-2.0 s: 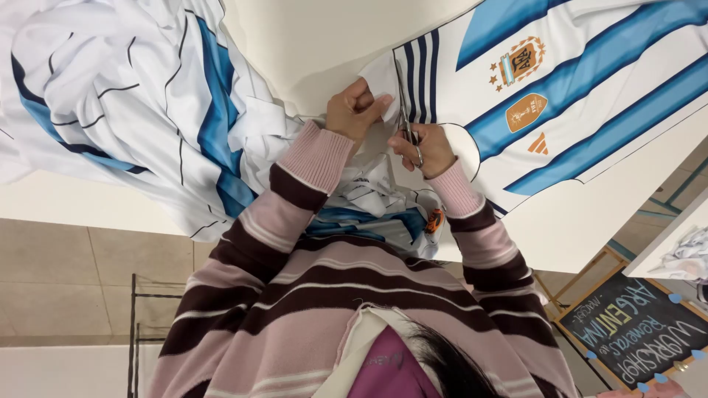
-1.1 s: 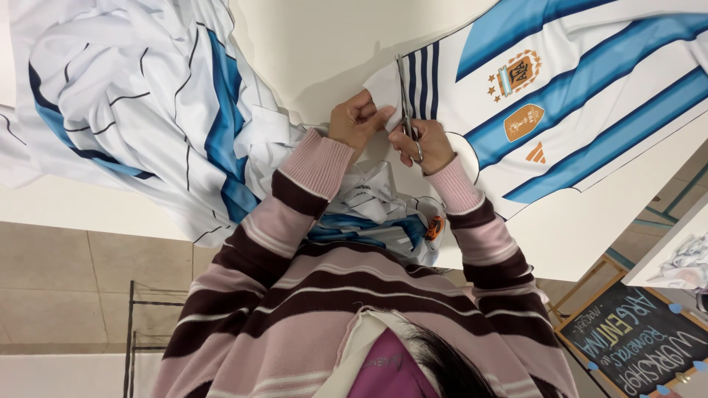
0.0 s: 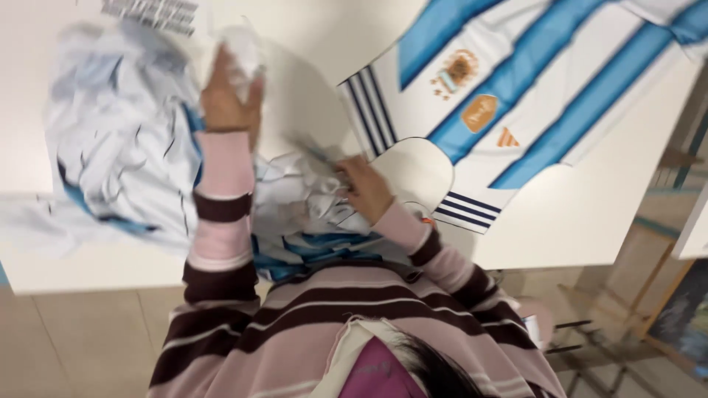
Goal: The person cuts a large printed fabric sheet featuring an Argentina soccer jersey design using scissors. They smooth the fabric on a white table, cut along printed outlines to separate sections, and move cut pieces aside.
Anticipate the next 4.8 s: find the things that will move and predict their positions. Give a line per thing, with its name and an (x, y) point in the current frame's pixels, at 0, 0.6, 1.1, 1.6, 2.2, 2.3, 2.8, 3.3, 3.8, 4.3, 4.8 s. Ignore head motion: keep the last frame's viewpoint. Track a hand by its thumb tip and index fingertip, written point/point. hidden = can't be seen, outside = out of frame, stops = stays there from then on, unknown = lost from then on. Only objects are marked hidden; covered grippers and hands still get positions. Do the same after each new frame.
metal scissors: (323, 159) (492, 195) stops
jersey front panel with crests: (520, 94) (472, 72) (641, 60) (596, 247) (520, 364) (506, 363) (460, 340) (436, 298) (499, 269) (525, 262) (474, 388)
large printed fabric sheet: (160, 155) (281, 237) stops
left hand: (263, 83)/(236, 48) outside outside unknown
right hand: (339, 191)/(339, 167) (533, 135)/(556, 128) (600, 170)/(600, 165) (583, 251)/(588, 251) (446, 326)/(455, 314) (438, 328)/(435, 319) (427, 319)/(414, 306) (440, 290)/(439, 264) (439, 231)/(437, 214) (490, 271)/(500, 278) (451, 234)/(459, 227)

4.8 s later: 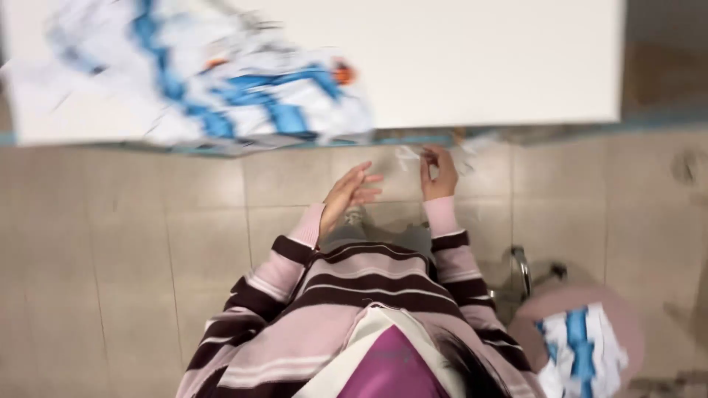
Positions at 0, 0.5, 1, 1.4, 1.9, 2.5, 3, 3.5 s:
metal scissors: (243, 19) (243, 19) (43, 312) (179, 104) (505, 117) hidden hidden (357, 101)
large printed fabric sheet: (199, 77) (150, 227) (126, 311) (146, 261) (108, 268) (101, 265) (127, 207) (167, 127)
left hand: (360, 176)/(369, 166) (216, 276)/(214, 254) (164, 337)/(143, 329) (131, 315)/(95, 329) (69, 298)/(69, 300) (134, 222)/(110, 204) (71, 171)/(47, 150) (187, 224)/(185, 205)
right hand: (427, 164)/(431, 152) (301, 155)/(287, 148) (169, 223)/(147, 215) (237, 82)/(224, 71) (554, 89)/(538, 86) (372, 215)/(355, 199) (318, 106)/(303, 86) (368, 87)/(369, 84)

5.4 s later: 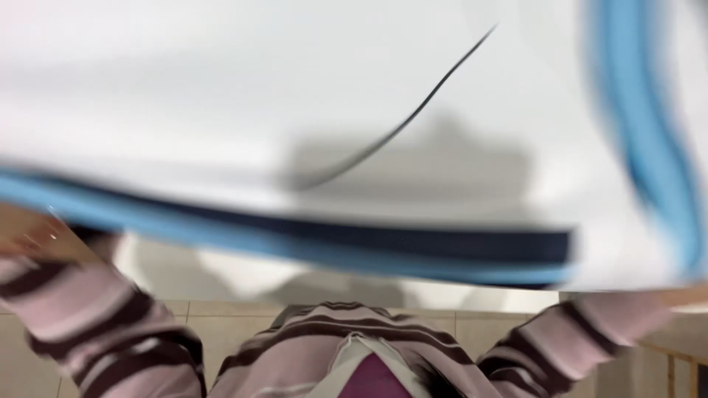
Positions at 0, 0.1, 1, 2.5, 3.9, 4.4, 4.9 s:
metal scissors: hidden (550, 264) (516, 265) (462, 165) (499, 224) (466, 114) (493, 110)
large printed fabric sheet: (354, 138) (370, 141) (343, 174) (319, 165) (325, 174) (317, 160) (315, 169)
right hand: (682, 249)/(665, 231) (613, 233)/(605, 215) (513, 242)/(512, 245) (455, 157)/(451, 152) (491, 228)/(489, 218) (473, 134)/(472, 108) (489, 126)/(489, 107)

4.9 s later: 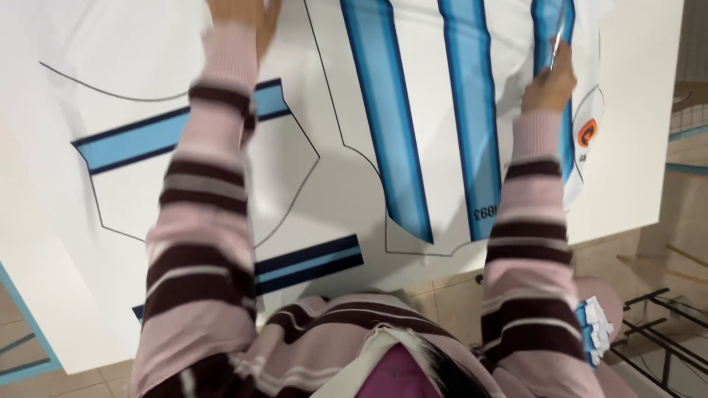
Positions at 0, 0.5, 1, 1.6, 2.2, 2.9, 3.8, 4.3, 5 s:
metal scissors: (555, 46) (433, 265) (400, 284) (357, 279) (365, 275) (369, 264) (372, 245) (372, 244) (373, 237)
large printed fabric sheet: (321, 144) (316, 174) (316, 174) (279, 201) (272, 209) stops
right hand: (547, 70)/(549, 43) (434, 274)/(427, 255) (396, 294)/(394, 297) (345, 293)/(351, 299) (351, 289)/(356, 297) (355, 279)/(360, 290) (358, 260)/(361, 273) (360, 260)/(364, 272) (360, 252)/(365, 264)

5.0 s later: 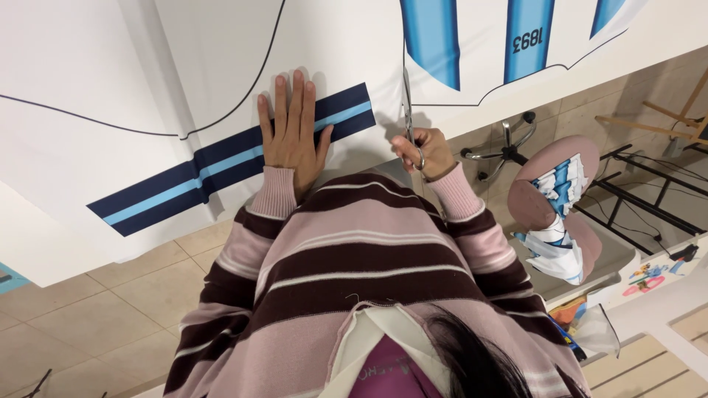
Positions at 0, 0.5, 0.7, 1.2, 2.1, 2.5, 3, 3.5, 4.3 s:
metal scissors: (409, 117) (411, 104) (412, 103) (413, 92) (423, 79) (427, 66) (442, 66) (453, 56) (464, 36)
left hand: (329, 125)/(306, 81) (330, 125)/(307, 81) (330, 125)/(308, 81) (331, 124)/(308, 80) (334, 126)/(312, 85) (337, 132)/(316, 93) (345, 135)/(328, 96) (349, 136)/(336, 100) (352, 137)/(343, 103)
right hand: (394, 137)/(399, 152) (395, 125)/(399, 141) (396, 123)/(400, 141) (398, 108)/(402, 127) (408, 102)/(418, 120) (420, 91)/(422, 109) (433, 97)/(441, 110) (444, 87)/(452, 97) (458, 74)/(472, 79)

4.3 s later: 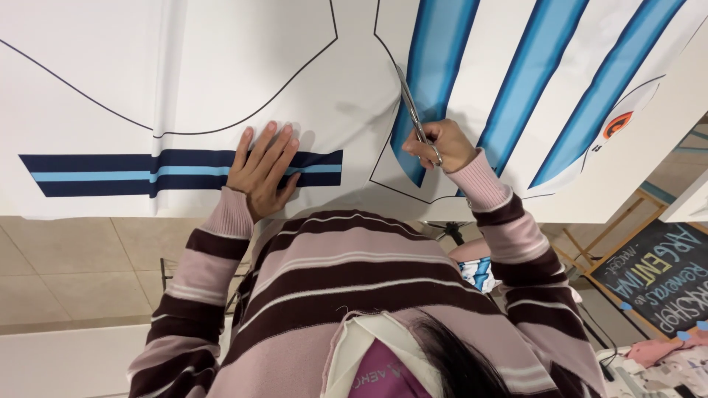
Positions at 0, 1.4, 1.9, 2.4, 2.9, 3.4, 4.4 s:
metal scissors: (415, 116) (420, 87) (424, 82) (419, 70) (422, 83) (552, 144) (465, 192)
large printed fabric sheet: (326, 99) (326, 99) (326, 99) (326, 99) (326, 99) (322, 92) (342, 121)
left hand: (295, 170)/(294, 137) (297, 171)/(296, 137) (299, 171)/(298, 137) (300, 173)/(300, 138) (302, 174)/(302, 139) (258, 143)/(252, 135) (255, 153)/(223, 101)
right hand: (403, 146)/(414, 153) (415, 126)/(424, 127) (422, 124)/(437, 120) (419, 115)/(433, 108) (409, 119)/(427, 113) (525, 131)/(545, 133) (457, 179)/(467, 175)

